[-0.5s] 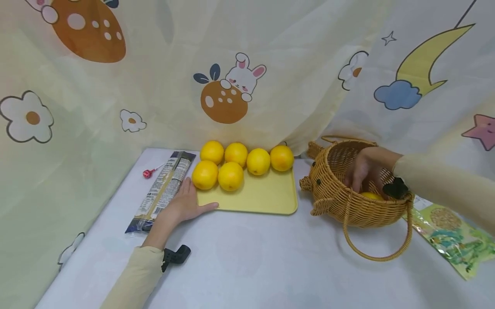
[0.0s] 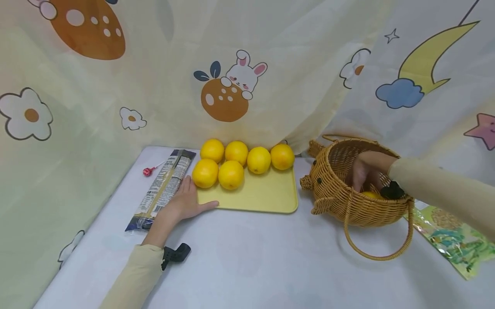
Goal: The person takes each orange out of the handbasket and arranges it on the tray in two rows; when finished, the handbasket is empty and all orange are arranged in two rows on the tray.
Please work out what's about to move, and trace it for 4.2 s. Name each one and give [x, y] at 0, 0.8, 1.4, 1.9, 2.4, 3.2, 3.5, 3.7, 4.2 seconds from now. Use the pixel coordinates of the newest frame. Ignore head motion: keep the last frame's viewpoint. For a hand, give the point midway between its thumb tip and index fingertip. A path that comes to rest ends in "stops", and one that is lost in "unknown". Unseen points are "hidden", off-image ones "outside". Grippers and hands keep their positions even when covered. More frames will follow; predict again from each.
yellow orange: [370, 196] [358, 173] [374, 172] [348, 172] [304, 170] [260, 168] [260, 173] stops
right hand: [354, 202] [348, 166] [376, 151] [359, 156] [310, 159] [263, 160] [261, 166] [260, 169] [257, 169]

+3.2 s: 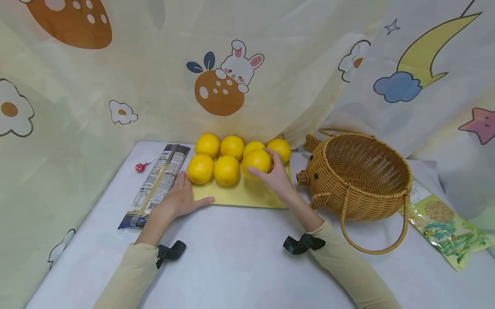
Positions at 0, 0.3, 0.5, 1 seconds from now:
right hand: [259, 156] [257, 162] [256, 165] [253, 165]

